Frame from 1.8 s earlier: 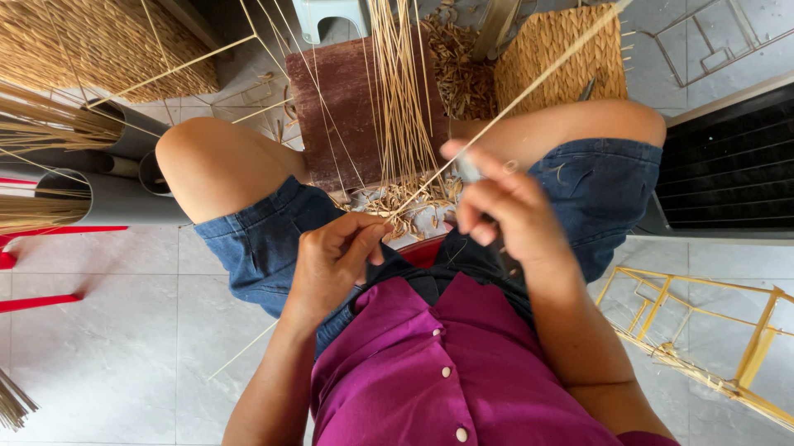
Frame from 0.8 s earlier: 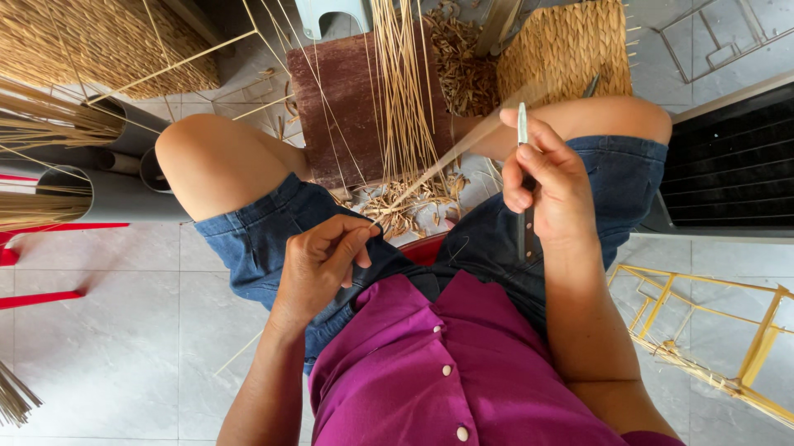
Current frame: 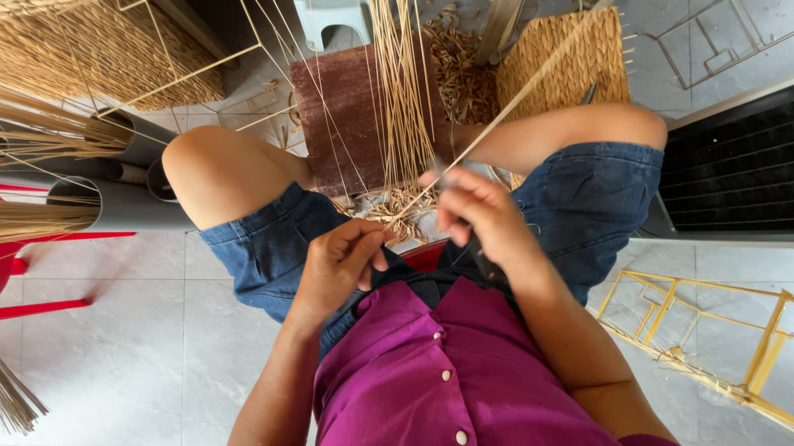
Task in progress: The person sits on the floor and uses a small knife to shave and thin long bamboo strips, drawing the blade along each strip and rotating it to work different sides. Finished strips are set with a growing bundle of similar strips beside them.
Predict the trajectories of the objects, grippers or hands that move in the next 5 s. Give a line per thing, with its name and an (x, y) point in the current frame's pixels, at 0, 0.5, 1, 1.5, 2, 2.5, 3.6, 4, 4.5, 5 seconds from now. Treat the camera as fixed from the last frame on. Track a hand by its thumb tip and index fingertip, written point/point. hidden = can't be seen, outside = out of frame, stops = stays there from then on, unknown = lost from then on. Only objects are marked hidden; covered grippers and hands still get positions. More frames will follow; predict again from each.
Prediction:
small black-handled knife: (468, 225) (497, 196) (496, 201) (489, 201) (490, 203) (486, 194) (470, 191) (516, 185) (619, 165) (472, 238)
long thin bamboo strip: (424, 192) (323, 104) hidden hidden hidden hidden hidden hidden hidden hidden
long thin bamboo strip: hidden hidden hidden (302, 44) (321, 24) (265, 104) (440, 157) (444, 178) (416, 209) (425, 161)
left hand: (378, 235)/(390, 235) (311, 51)/(317, 49) (359, 23)/(344, 12) (322, 46)/(314, 37) outside (231, 11)/(252, 12) (409, 195)/(408, 190) (365, 242)/(372, 236) (317, 265)/(325, 261) (357, 233)/(362, 222)
right hand: (448, 194)/(429, 178) (491, 160)/(478, 149) (490, 167)/(477, 160) (479, 170)/(465, 164) (481, 167)/(466, 162) (479, 159)/(467, 140) (457, 162)/(438, 145) (511, 154)/(492, 131) (641, 119)/(639, 92) (446, 205)/(428, 174)

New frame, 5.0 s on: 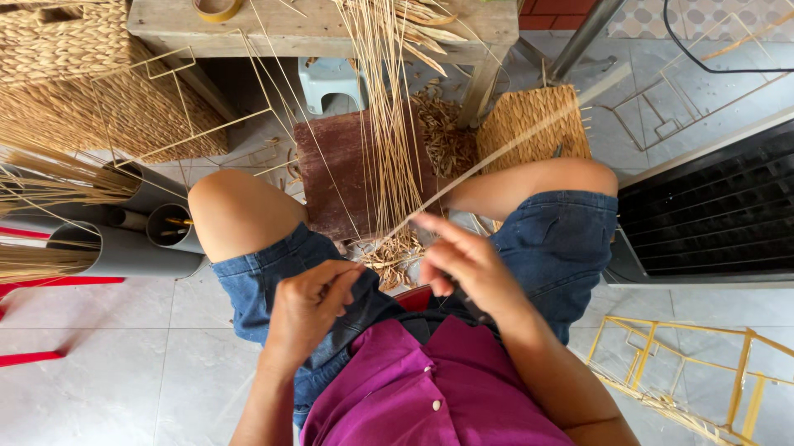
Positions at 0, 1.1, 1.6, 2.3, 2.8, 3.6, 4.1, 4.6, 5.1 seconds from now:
small black-handled knife: (459, 282) (545, 223) (567, 216) (469, 251) (554, 218) (453, 279) (527, 220) (474, 254) (435, 281)
long thin bamboo strip: (416, 213) (422, 239) (375, 213) (414, 234) (415, 241) (428, 224) (281, 226) (213, 172) (469, 237)
left hand: (355, 277)/(359, 268) (328, 304)/(333, 285) (314, 286)/(316, 273) (353, 285)/(356, 271) (326, 296)/(329, 282) (376, 274)/(377, 261) (271, 254)/(285, 253) outside (354, 260)/(369, 256)
right hand: (435, 252)/(418, 224) (548, 193)/(547, 164) (575, 182)/(576, 157) (460, 225)/(442, 207) (558, 190)/(555, 166) (430, 249)/(410, 232) (528, 189)/(518, 166) (460, 232)/(441, 220) (418, 261)/(398, 240)

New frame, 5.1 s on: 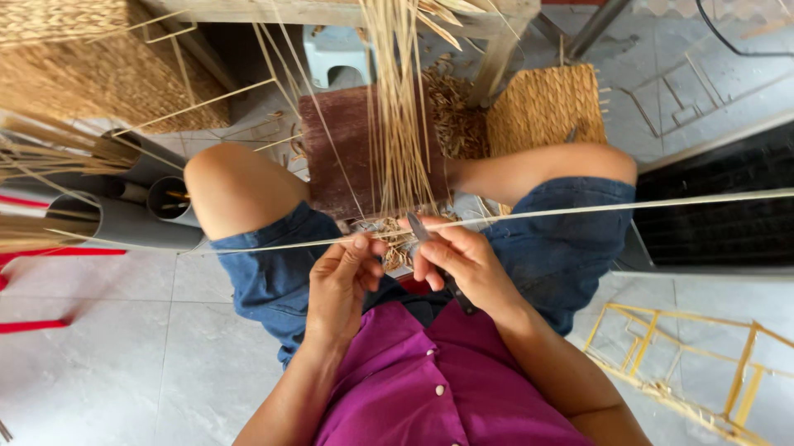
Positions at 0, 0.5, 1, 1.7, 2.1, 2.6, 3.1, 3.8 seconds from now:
small black-handled knife: (440, 264) (458, 252) (463, 249) (580, 200) (441, 264) (528, 208) (572, 199) (495, 221)
long thin bamboo strip: (478, 221) (417, 231) (408, 244) (359, 199) (453, 197) (427, 226) (364, 181) (418, 227)
left hand: (358, 239)/(374, 236) (400, 238)/(403, 221) (376, 264)/(385, 257) (301, 262)/(312, 259) (394, 253)/(400, 251) (338, 282)/(349, 283) (301, 268)/(314, 267) (346, 282)/(360, 283)
right hand: (425, 243)/(404, 220) (447, 228)/(425, 207) (454, 228)/(436, 210) (595, 164)/(590, 140) (421, 245)/(403, 228) (526, 181)/(516, 164) (581, 162)/(573, 142) (491, 196)/(477, 185)

